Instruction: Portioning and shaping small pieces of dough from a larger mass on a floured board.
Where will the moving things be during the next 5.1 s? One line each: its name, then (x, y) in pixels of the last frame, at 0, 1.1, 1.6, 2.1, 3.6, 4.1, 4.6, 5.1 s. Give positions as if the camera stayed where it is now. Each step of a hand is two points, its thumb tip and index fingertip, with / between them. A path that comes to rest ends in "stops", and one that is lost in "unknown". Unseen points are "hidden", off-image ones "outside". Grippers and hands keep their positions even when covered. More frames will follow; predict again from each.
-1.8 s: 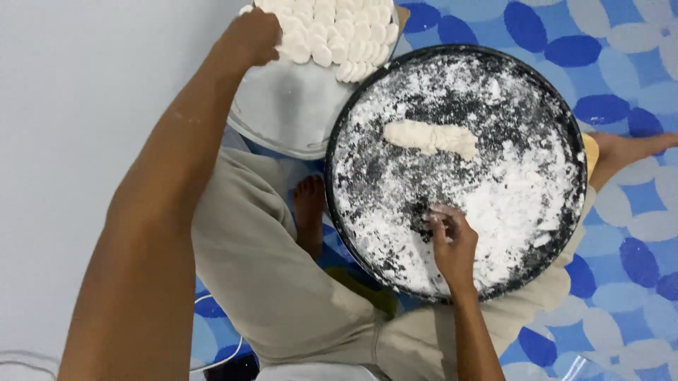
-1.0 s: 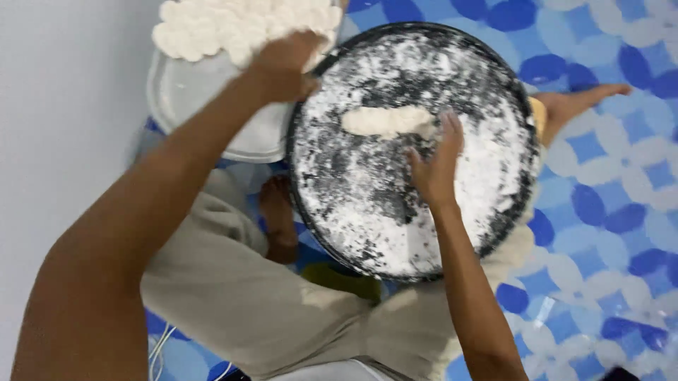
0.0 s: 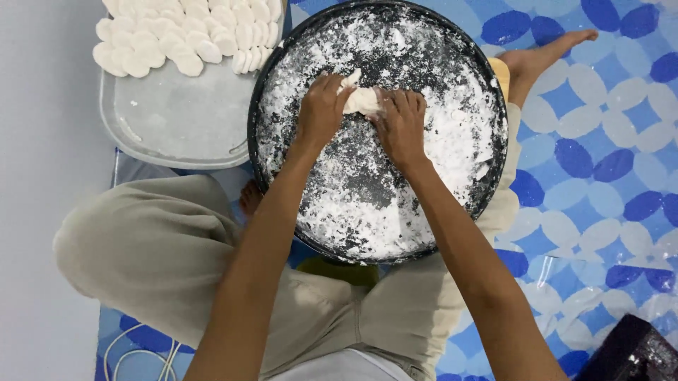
large mass of white dough: (361, 101) (335, 105) (367, 95) (366, 94) (368, 83) (394, 87) (387, 91) (403, 81)
left hand: (352, 87)/(345, 83) (274, 38)/(300, 58) (325, 57)/(335, 74) (302, 63)/(306, 73) (338, 77)/(344, 101) (313, 93)/(303, 88) (363, 77)/(358, 69) (385, 53)/(386, 43)
right hand: (365, 114)/(379, 101) (372, 112)/(374, 95) (413, 77)/(417, 60) (333, 125)/(320, 104) (363, 80)/(353, 73) (391, 71)/(376, 65) (406, 71)/(376, 70) (390, 79)/(364, 98)

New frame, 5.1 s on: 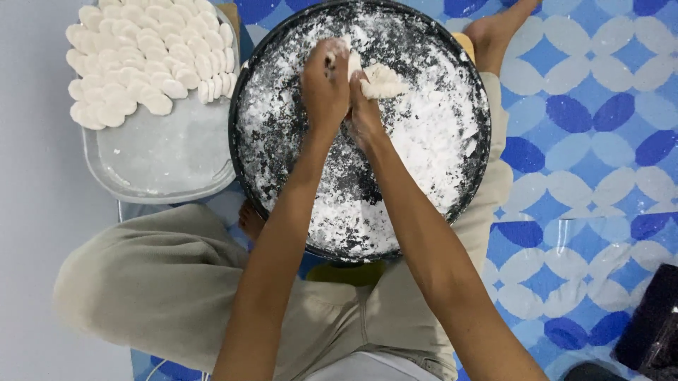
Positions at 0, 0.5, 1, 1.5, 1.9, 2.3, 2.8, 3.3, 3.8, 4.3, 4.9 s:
large mass of white dough: (368, 77) (367, 83) (361, 79) (363, 83) (364, 84) (359, 91) (342, 96) stops
small piece of white dough: hidden hidden hidden (385, 118) (401, 175) (385, 179) (335, 162) (348, 152) (317, 134) (352, 154) (403, 144)
left hand: (342, 54)/(341, 44) (368, 100)/(360, 63) (351, 97)/(359, 75) (342, 98)/(357, 76) (343, 91)/(352, 68) (366, 111)/(354, 69) (333, 144)/(340, 127) (339, 135)/(352, 123) (304, 117)/(319, 106) (344, 140)/(360, 129) (339, 138)/(330, 92)
right hand: (355, 78)/(334, 101) (401, 71)/(376, 74) (372, 78)/(356, 78) (376, 100)/(365, 86) (389, 166)/(381, 129) (366, 170)/(339, 196) (337, 188)/(337, 199) (344, 152)/(340, 177) (359, 159)/(343, 185) (398, 137)/(357, 140) (384, 131)/(385, 110)

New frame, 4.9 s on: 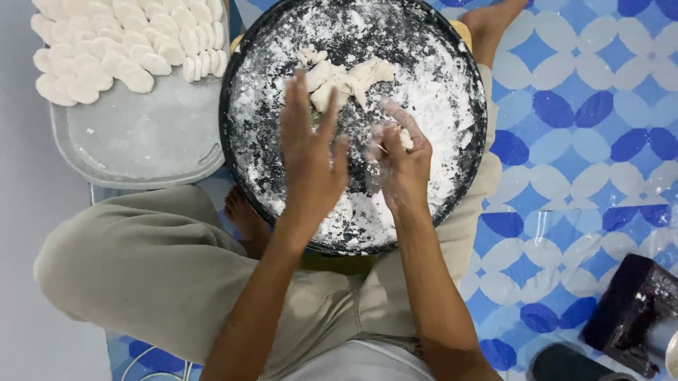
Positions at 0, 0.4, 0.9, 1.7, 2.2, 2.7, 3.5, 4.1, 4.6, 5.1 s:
small piece of white dough: (404, 140) (393, 149) (403, 135) (416, 135) (399, 131) (419, 143) (377, 138) (332, 128) (367, 152) (349, 152)
left hand: (338, 130)/(334, 83) (332, 128)/(323, 87) (330, 127)/(321, 89) (320, 121)/(316, 97) (322, 127)/(303, 87) (328, 126)/(322, 101) (378, 156)/(381, 150) (349, 127)/(354, 123) (352, 145)/(363, 162) (333, 130)/(348, 162)
right hand: (386, 125)/(386, 103) (413, 125)/(388, 133) (400, 133)/(401, 95) (409, 138)/(413, 102) (417, 138)/(382, 117) (435, 146)/(419, 149) (371, 149)/(363, 122) (353, 160)/(374, 106) (356, 163)/(359, 119) (345, 168)/(356, 119)

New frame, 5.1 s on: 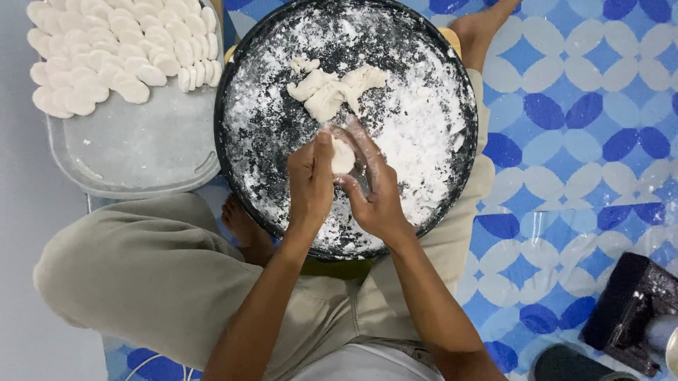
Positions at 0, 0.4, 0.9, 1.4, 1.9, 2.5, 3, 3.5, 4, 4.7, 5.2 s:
small piece of white dough: (341, 156) (348, 157) (439, 134) (382, 136) (363, 139) (345, 145) (362, 155) (351, 157) (356, 144) (348, 137) (345, 148)
left hand: (324, 134)/(340, 166) (352, 153)/(365, 183) (332, 126)/(358, 128) (328, 130)/(342, 153) (343, 134)/(340, 138) (337, 131)/(350, 143) (357, 147)/(367, 165) (347, 140)/(358, 165) (369, 154)/(374, 172) (357, 149)/(369, 163) (339, 136)/(363, 141)
right hand: (337, 172)/(346, 124) (344, 165)/(339, 140) (463, 124)/(447, 109) (403, 132)/(381, 120) (348, 150)/(368, 115) (342, 154)/(353, 130) (348, 142)/(348, 131) (345, 168)/(347, 120) (357, 150)/(356, 124) (358, 149)/(347, 117) (357, 163)/(378, 117)

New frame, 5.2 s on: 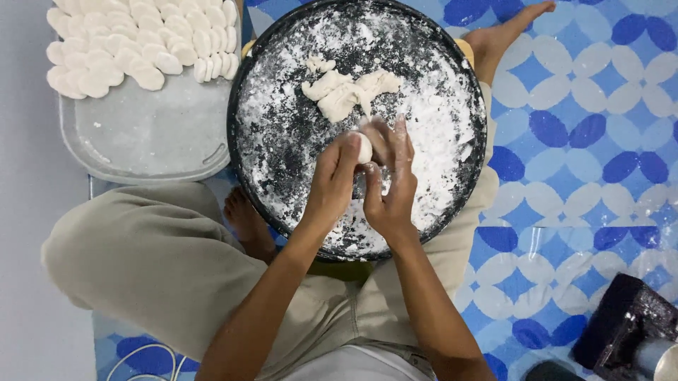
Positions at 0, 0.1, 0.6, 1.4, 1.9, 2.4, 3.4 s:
small piece of white dough: (361, 148) (360, 147) (363, 161) (352, 156) (374, 151) (432, 122) (443, 135)
left hand: (357, 136)/(378, 143) (359, 133)/(379, 141) (347, 139)/(368, 174) (361, 144)/(339, 123) (368, 133)/(351, 117) (380, 142)/(362, 120) (371, 145)/(369, 128)
right hand: (372, 164)/(398, 120) (372, 158)/(406, 117) (350, 179)/(371, 123) (357, 152)/(354, 131) (370, 148)/(365, 137) (423, 130)/(449, 92) (442, 137)/(435, 126)

